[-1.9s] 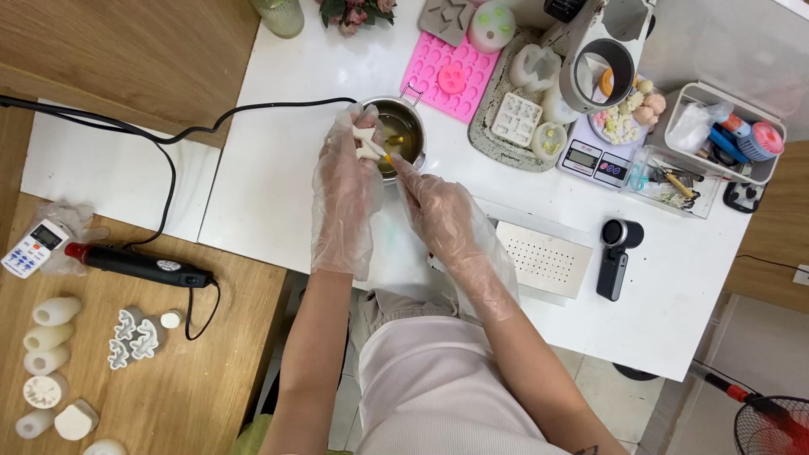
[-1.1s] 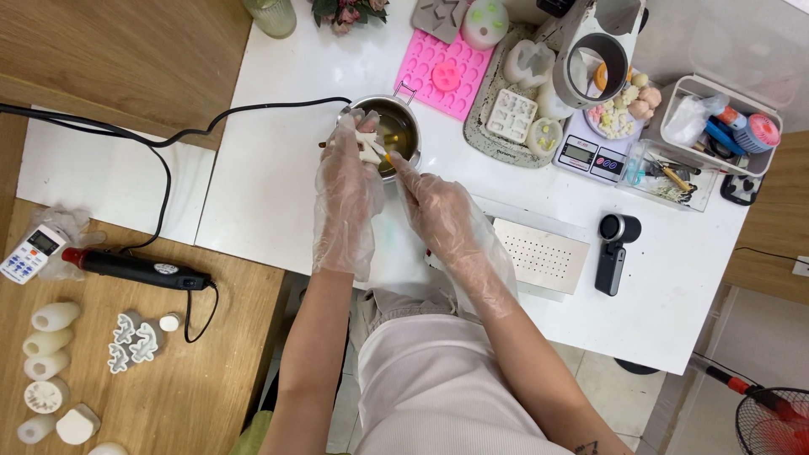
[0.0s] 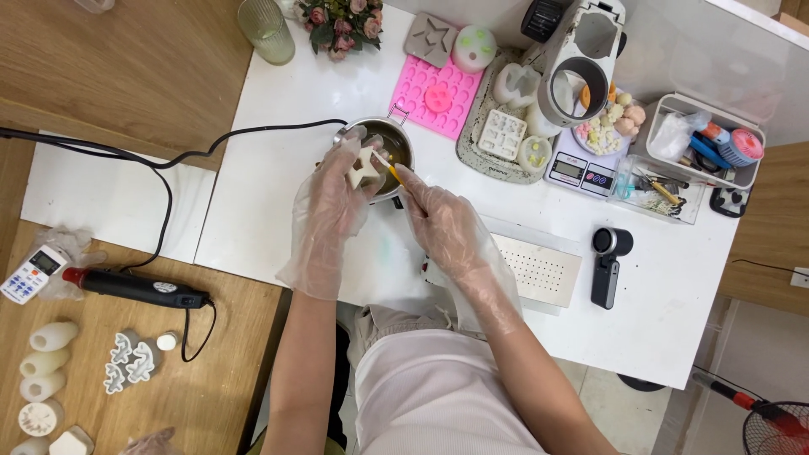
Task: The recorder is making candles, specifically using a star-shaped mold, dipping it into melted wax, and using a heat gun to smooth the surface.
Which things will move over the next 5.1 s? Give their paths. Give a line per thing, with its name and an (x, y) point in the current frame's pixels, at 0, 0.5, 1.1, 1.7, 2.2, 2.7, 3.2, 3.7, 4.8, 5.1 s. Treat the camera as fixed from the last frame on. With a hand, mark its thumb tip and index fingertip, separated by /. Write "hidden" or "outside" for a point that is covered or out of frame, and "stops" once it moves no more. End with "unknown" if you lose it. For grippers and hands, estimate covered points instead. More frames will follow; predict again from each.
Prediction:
yellow-handled craft knife: (393, 172) (383, 184) (388, 188) (385, 184) (384, 169) (376, 174) (394, 167) (396, 167) (385, 180) (387, 178)
left hand: (351, 142)/(358, 132) (341, 139)/(361, 129) (348, 137)/(365, 125) (347, 134)/(364, 132) (347, 141)/(362, 136) (343, 142)/(352, 134) (346, 150)/(351, 137) (343, 137)/(354, 127) (346, 128)/(359, 121) (345, 126)/(360, 122)
right hand: (404, 194)/(398, 164) (398, 207)/(391, 177) (407, 213)/(395, 180) (402, 202)/(391, 176) (398, 187)/(388, 163) (393, 191)/(382, 169) (406, 187)/(399, 160) (407, 188)/(401, 161) (400, 201)/(390, 174) (402, 198)/(393, 174)

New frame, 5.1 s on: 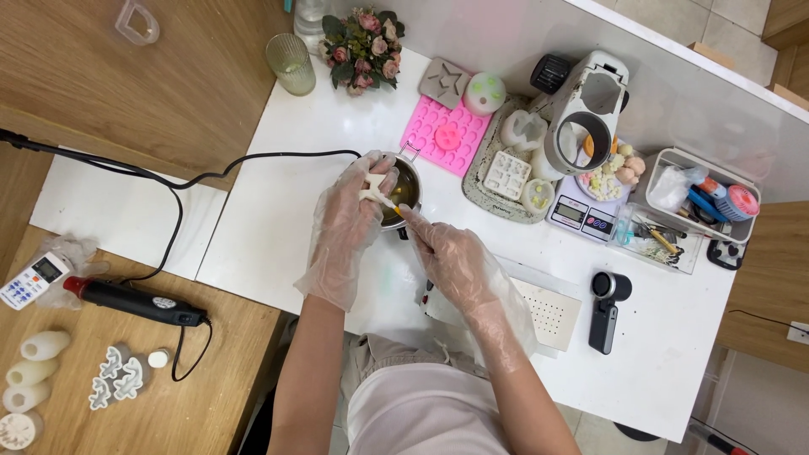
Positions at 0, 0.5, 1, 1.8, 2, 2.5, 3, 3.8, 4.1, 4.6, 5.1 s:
white wax star: (373, 188) (374, 191) (373, 191) (371, 196) (375, 195) (389, 187) (384, 196) (375, 196) (378, 200) (374, 206) (367, 195)
yellow-handled craft knife: (398, 211) (394, 204) (388, 203) (410, 200) (408, 205) (398, 199) (395, 199) (391, 207) (392, 202) (390, 195) (378, 204)
left hand: (362, 160)/(376, 156) (363, 164)/(374, 161) (362, 167)/(373, 165) (369, 176)/(368, 154) (369, 159)/(375, 155) (372, 167)/(374, 146) (372, 176)/(375, 157) (360, 168)/(381, 168) (367, 172)/(386, 176) (363, 177)/(373, 202) (344, 168)/(377, 167)
right hand: (411, 230)/(404, 208) (406, 223)/(398, 199) (402, 223)/(395, 201) (419, 223)/(416, 193) (418, 228)/(416, 200) (403, 222)/(402, 195) (402, 220)/(401, 196) (402, 228)/(396, 201) (402, 224)/(396, 198) (397, 216)/(388, 189) (386, 225)/(382, 199)

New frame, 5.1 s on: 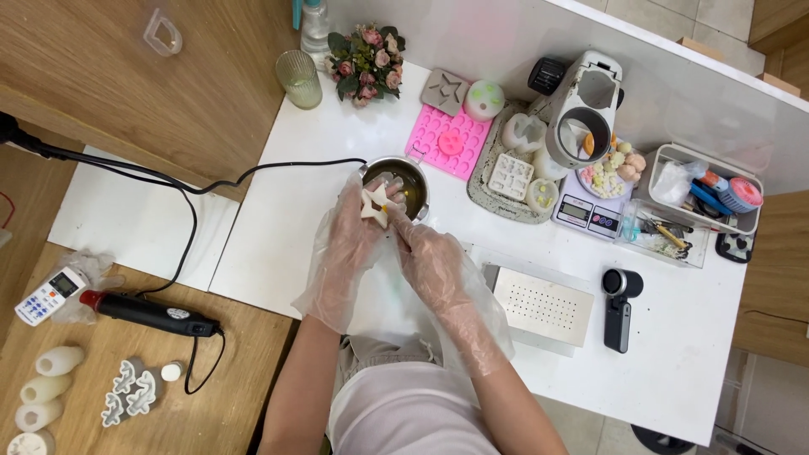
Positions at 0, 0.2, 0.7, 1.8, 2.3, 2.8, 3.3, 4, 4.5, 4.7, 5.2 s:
white wax star: (375, 205) (378, 209) (382, 212) (377, 199) (383, 199) (383, 206) (374, 192) (377, 173) (385, 168) stops
yellow-handled craft knife: (387, 210) (388, 210) (400, 200) (408, 206) (404, 211) (403, 204) (418, 221) (424, 228) (414, 225) (419, 220) (416, 219)
left hand: (352, 179)/(383, 178) (361, 187)/(376, 181) (361, 188)/(379, 190) (381, 206)/(385, 200) (379, 191)/(387, 194) (378, 196)/(379, 198) (364, 183)/(375, 188) (361, 170)/(376, 172) (364, 165)/(389, 160) stops
right hand: (396, 229)/(391, 205) (396, 232)/(392, 207) (408, 217)/(405, 197) (416, 226)/(415, 201) (413, 231)/(408, 207) (411, 221)/(408, 199) (429, 228)/(423, 239) (434, 240)/(435, 240) (418, 234)/(424, 226) stops

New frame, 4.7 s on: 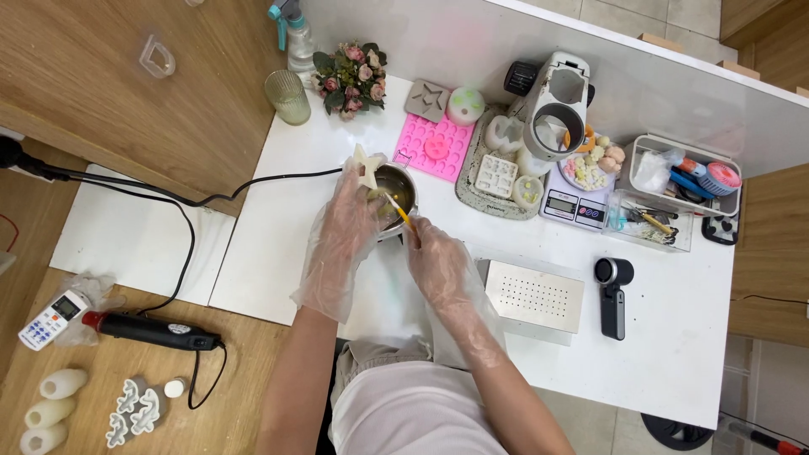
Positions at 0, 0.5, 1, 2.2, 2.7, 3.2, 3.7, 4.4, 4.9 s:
white wax star: (367, 167) (368, 171) (379, 179) (314, 247) (317, 229) (322, 238) (328, 240) (304, 260) (356, 295)
yellow-handled craft knife: (402, 214) (400, 212) (400, 207) (407, 233) (406, 235) (423, 239) (424, 245) (467, 258) (480, 248)
left hand: (350, 168)/(374, 160) (349, 167)/(373, 163) (362, 178)/(378, 179) (305, 238)/(320, 243) (308, 230)/(328, 230) (313, 237)/(337, 235) (319, 240)/(336, 236) (288, 257)/(306, 258) unknown
right hand: (409, 227)/(413, 221) (406, 224)/(411, 218) (406, 217)/(409, 212) (414, 241)/(413, 246) (414, 245)/(416, 251) (434, 254)/(435, 244) (431, 265)/(435, 246) (472, 278)/(475, 254) unknown

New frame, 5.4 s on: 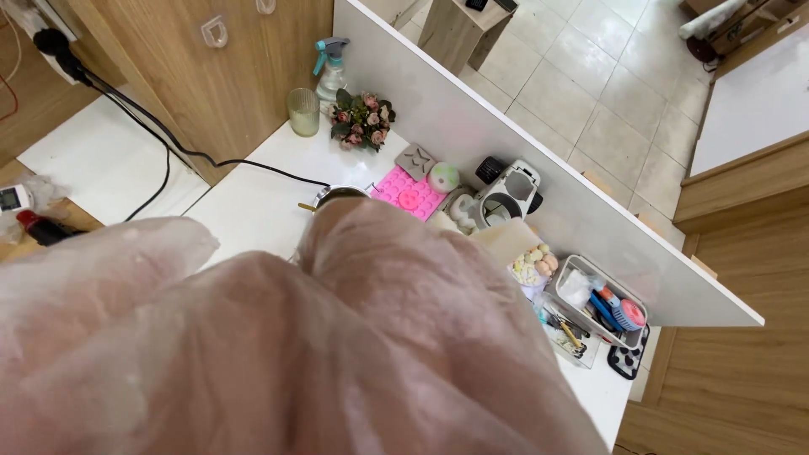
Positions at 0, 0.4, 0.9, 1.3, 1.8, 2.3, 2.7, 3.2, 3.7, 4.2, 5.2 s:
white wax star: (496, 243) (363, 174) (358, 212) (350, 215) (341, 215) (345, 223) (336, 206) (297, 184) (301, 188) (319, 205) (337, 218)
yellow-handled craft knife: (433, 283) (444, 280) (369, 259) (366, 254) (356, 250) (355, 246) (382, 233) (375, 241) (372, 240) (386, 255) (385, 242)
right hand: (458, 405)/(460, 389) (443, 295)/(440, 292) (371, 275)/(377, 262) (371, 268)/(375, 264) (371, 257)/(371, 262) (373, 247)/(373, 257) (373, 241)/(377, 250) (374, 252)/(375, 256) (372, 248)/(375, 255) (388, 258)/(392, 272) (379, 244)/(383, 251)

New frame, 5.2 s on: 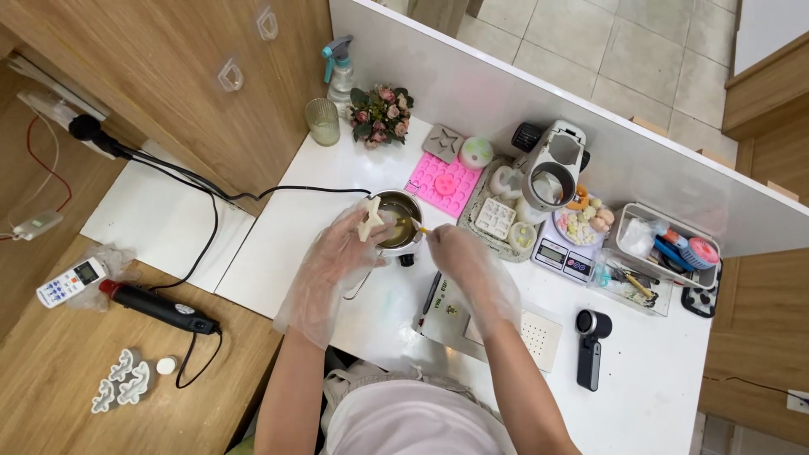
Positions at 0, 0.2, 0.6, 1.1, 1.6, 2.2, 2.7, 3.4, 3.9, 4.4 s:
white wax star: (370, 219) (374, 215) (381, 201) (376, 198) (402, 211) (399, 214) (374, 214) (375, 210) (382, 205) (367, 199)
yellow-handled craft knife: (423, 230) (395, 242) (408, 202) (400, 222) (434, 171) (415, 171) (427, 187) (389, 231) stops
left hand: (360, 210)/(374, 206) (363, 207)/(377, 207) (365, 200)/(387, 201) (352, 185)/(380, 179) (380, 190)/(410, 200) (382, 201)/(411, 199) (361, 209)/(372, 183) (357, 204)/(359, 202) (363, 204)/(358, 193) (368, 206)/(360, 178)
right hand: (418, 234)/(422, 239) (413, 244)/(416, 248) (422, 213)/(415, 228) (416, 232)/(414, 241) (425, 178)/(426, 176) (406, 194)/(407, 203) (430, 200)/(418, 211) (396, 253)/(400, 224) (393, 252)/(394, 222) (397, 244)/(394, 219)

